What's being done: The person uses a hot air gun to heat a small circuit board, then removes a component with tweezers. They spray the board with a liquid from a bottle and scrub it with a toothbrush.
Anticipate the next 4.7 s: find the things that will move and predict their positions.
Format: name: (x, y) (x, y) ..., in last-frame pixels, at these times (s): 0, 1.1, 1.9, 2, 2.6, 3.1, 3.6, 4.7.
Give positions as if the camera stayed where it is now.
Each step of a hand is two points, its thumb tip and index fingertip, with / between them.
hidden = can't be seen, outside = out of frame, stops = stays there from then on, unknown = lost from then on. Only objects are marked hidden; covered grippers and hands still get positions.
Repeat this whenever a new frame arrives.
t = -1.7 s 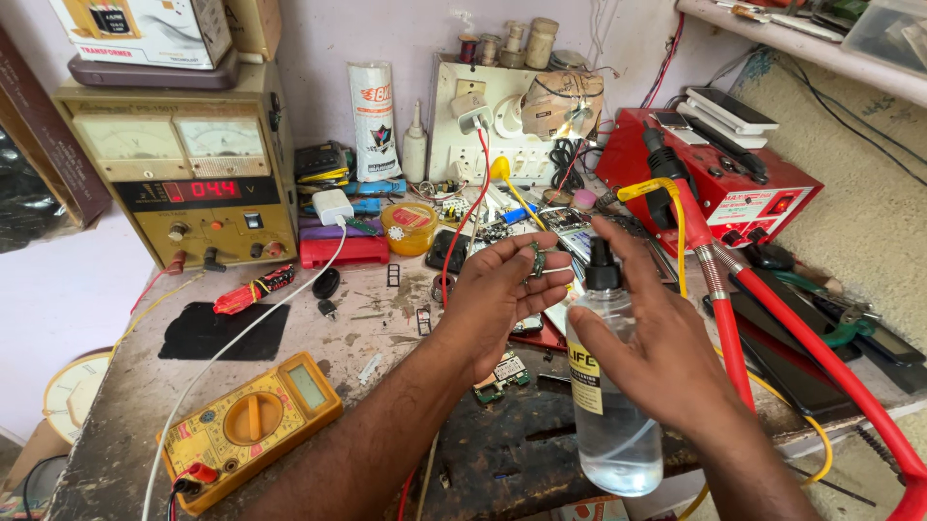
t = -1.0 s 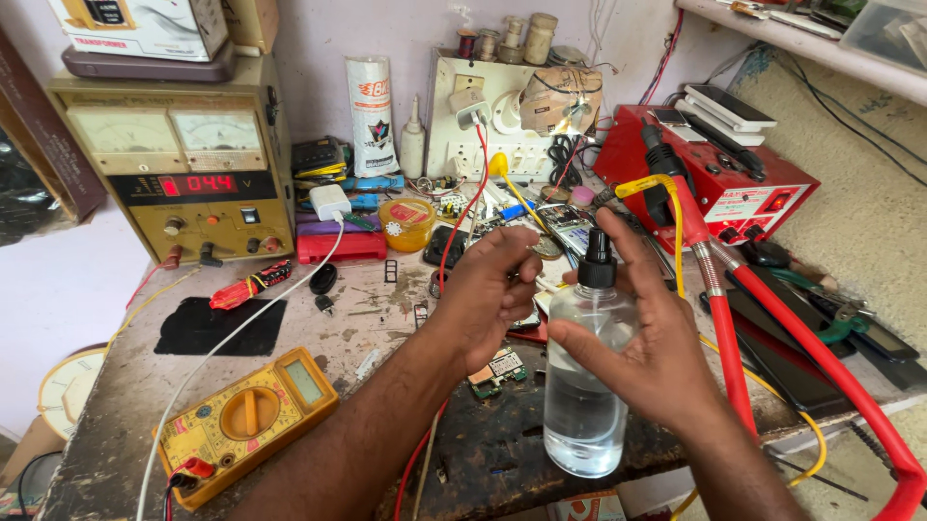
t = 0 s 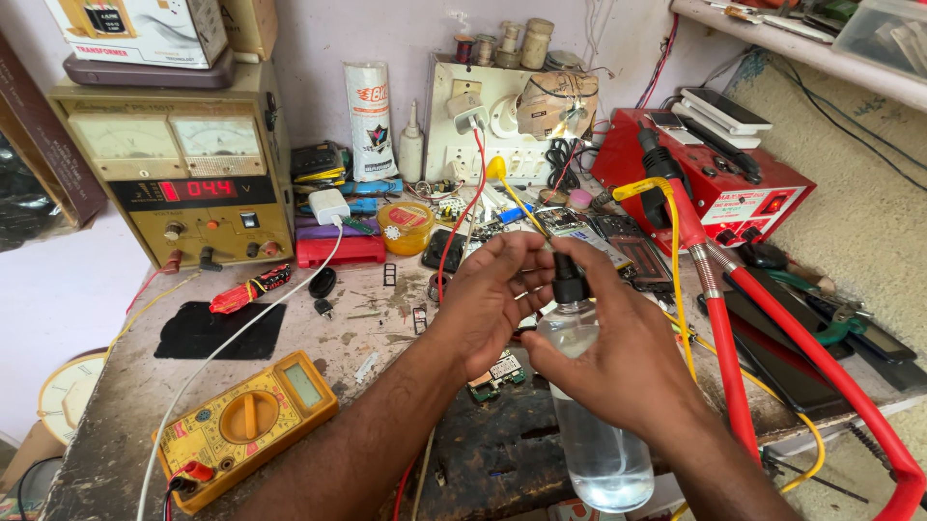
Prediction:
clear spray bottle with black nozzle: (594, 405) (512, 205) (344, 286) (335, 275) (353, 270) stops
small clear bottle cap: hidden hidden hidden hidden hidden (413, 128) (331, 167) (351, 175)
small green circuit board: hidden hidden hidden hidden (532, 291) hidden hidden (517, 273)
left hand: (517, 237)/(536, 245) (523, 274)/(541, 275) (523, 273)/(539, 277) (524, 273)/(539, 276) (532, 273)/(546, 274) (523, 280)/(535, 279) (534, 288)/(529, 280) (487, 253)/(524, 256)
right hand: (530, 345)/(565, 237) (472, 153)/(598, 12) (285, 290)/(339, 162) (277, 293)/(329, 166) (634, 316)/(628, 299) (418, 164)/(418, 111) (323, 187)/(321, 142) (533, 227)/(543, 186)

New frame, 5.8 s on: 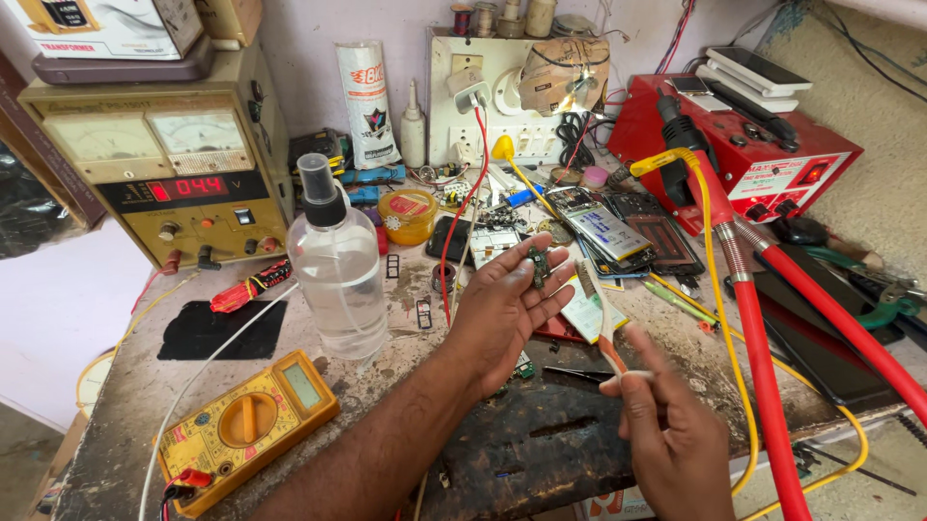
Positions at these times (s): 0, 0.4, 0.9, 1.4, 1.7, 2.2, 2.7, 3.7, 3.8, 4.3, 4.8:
small green circuit board: (537, 268) (550, 262) (551, 252) (552, 267) (553, 253) (549, 249) (541, 237) (555, 259) (554, 255) (535, 236) (520, 259)
white and orange toothbrush: (605, 342) (582, 315) (571, 328) (581, 321) (583, 326) (576, 326) (575, 295) (590, 316) (588, 335) (572, 305) (552, 338)
left hand: (524, 262)/(549, 240) (544, 265)/(567, 242) (539, 258)/(567, 235) (550, 271)/(573, 247) (540, 255)/(574, 246) (535, 240)/(564, 224) (527, 234)/(556, 216) (548, 252)/(565, 236) (546, 257)/(567, 243) (534, 248)/(546, 225) (502, 232)/(533, 238)
right hand: (625, 382)/(627, 337) (579, 360)/(583, 324) (571, 358)/(576, 322) (581, 358)/(584, 331) (588, 365)/(593, 334) (579, 366)/(584, 329) (575, 344)/(580, 314) (590, 357)/(593, 331) (589, 354)/(590, 330) (574, 352)/(577, 323) (568, 378)/(571, 342)

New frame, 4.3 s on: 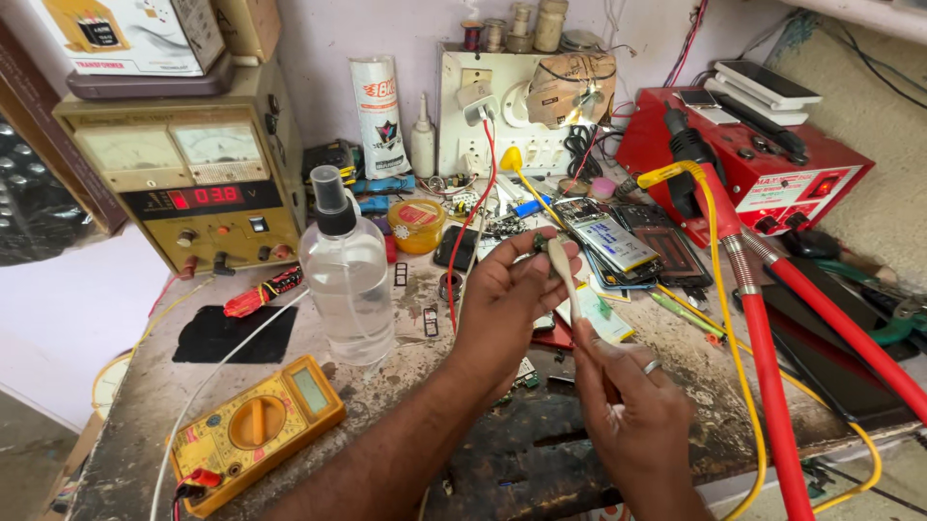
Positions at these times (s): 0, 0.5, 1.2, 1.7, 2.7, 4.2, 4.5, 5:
small green circuit board: (543, 250) (527, 272) (557, 262) (550, 255) (558, 252) (564, 265) (561, 251) (557, 262)
white and orange toothbrush: (578, 318) (558, 351) (579, 339) (572, 338) (571, 339) (584, 323) (594, 318) (612, 335)
left hand: (542, 262)/(554, 239) (511, 246)/(541, 252) (544, 255)/(578, 241) (540, 249)/(570, 236) (543, 255)/(580, 237) (551, 259)/(584, 240) (546, 257)/(575, 241) (567, 275)/(567, 258)
right hand: (580, 365)/(583, 336) (574, 391)/(577, 355) (578, 377)/(582, 341) (580, 377)/(587, 341) (576, 383)/(576, 346) (580, 365)/(583, 326) (592, 363)/(598, 328) (618, 381)/(628, 347)

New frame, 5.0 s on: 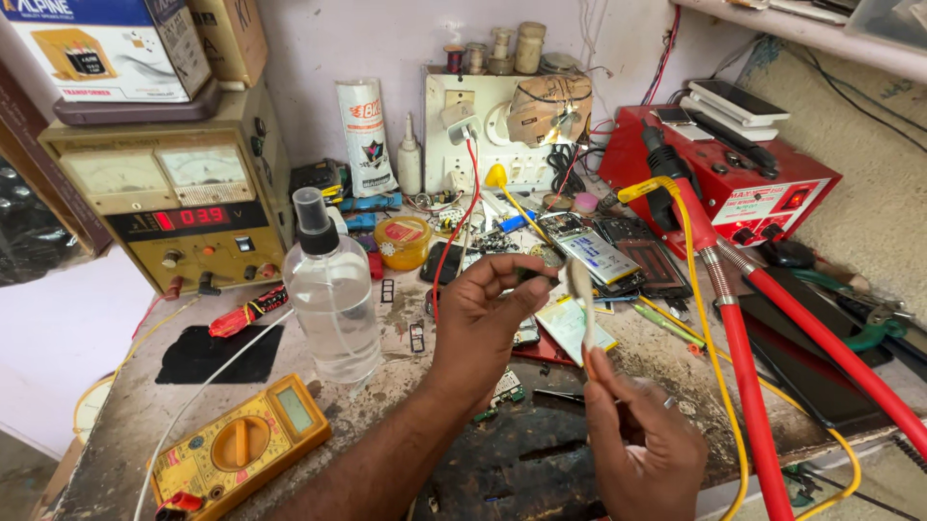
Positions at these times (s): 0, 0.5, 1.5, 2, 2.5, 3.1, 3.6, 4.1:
small green circuit board: (533, 274) (532, 294) (532, 310) (556, 318) (556, 325) stops
white and orange toothbrush: (589, 344) (612, 346) (579, 384) (596, 373) (599, 379) (614, 379) (615, 377) (605, 380)
left hand: (542, 287)/(542, 269) (545, 300)/(533, 296) (556, 310)/(550, 308) (571, 326)/(564, 316) (576, 327)/(565, 321) (579, 337)/(567, 330) (571, 328)/(557, 321) (573, 328)/(568, 323)
right hand: (596, 389)/(605, 355) (609, 387)/(617, 365) (601, 418)/(601, 387) (602, 413)/(608, 381) (599, 416)/(607, 388) (610, 421)/(612, 404) (619, 411)/(625, 384) (607, 421)/(614, 396)

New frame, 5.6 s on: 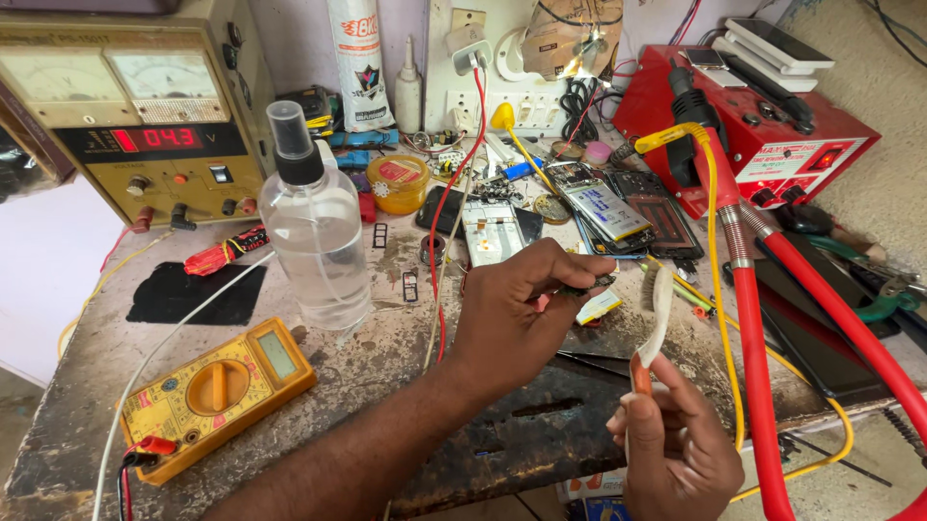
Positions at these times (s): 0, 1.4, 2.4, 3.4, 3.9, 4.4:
small green circuit board: (588, 285) (564, 279) (563, 284) (568, 283) (560, 283) (578, 282)
white and orange toothbrush: (645, 359) (609, 336) (599, 339) (610, 341) (596, 343) (621, 338)
left hand: (583, 288)/(581, 284) (578, 277)/(562, 271) (575, 284)/(561, 280) stops
right hand: (639, 398)/(658, 364) (611, 372)/(618, 339) (603, 371)/(610, 342) (607, 373)/(614, 344) (604, 372)/(610, 344) (623, 370)/(637, 338)

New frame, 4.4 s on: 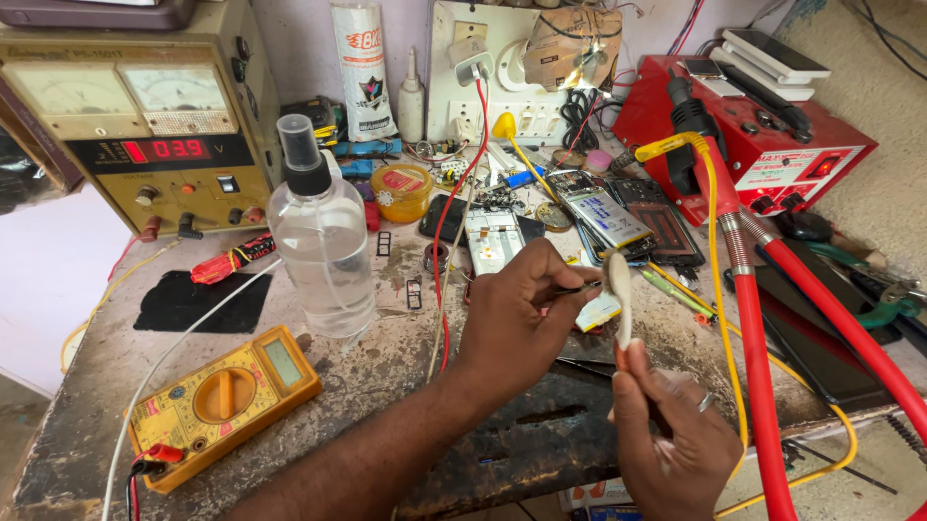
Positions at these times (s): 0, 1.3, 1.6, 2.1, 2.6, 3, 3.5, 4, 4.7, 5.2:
small green circuit board: (579, 288) (581, 282) (568, 288) (581, 271) (567, 266) (568, 261) (572, 263) (563, 259) (557, 253) (560, 230)
white and orange toothbrush: (623, 343) (641, 334) (606, 335) (604, 341) (583, 323) (579, 340) (591, 306) (575, 333) (574, 322) (565, 319)
left hand: (590, 290)/(568, 286) (589, 286)/(568, 284) (586, 291)/(568, 282) (591, 291)/(598, 248) (562, 275)/(569, 224) (559, 275)/(564, 221) (563, 278)/(565, 220) (557, 273)/(564, 220) (550, 266)/(563, 213) (540, 264)/(553, 202)
right hand: (625, 375)/(639, 344) (628, 370)/(643, 343) (605, 370)/(620, 342) (601, 372)/(613, 341) (576, 356)/(591, 329) (573, 357)/(589, 329) (581, 353)/(593, 329) (570, 346)/(582, 328) (570, 356)/(581, 327) (568, 354)/(579, 324)

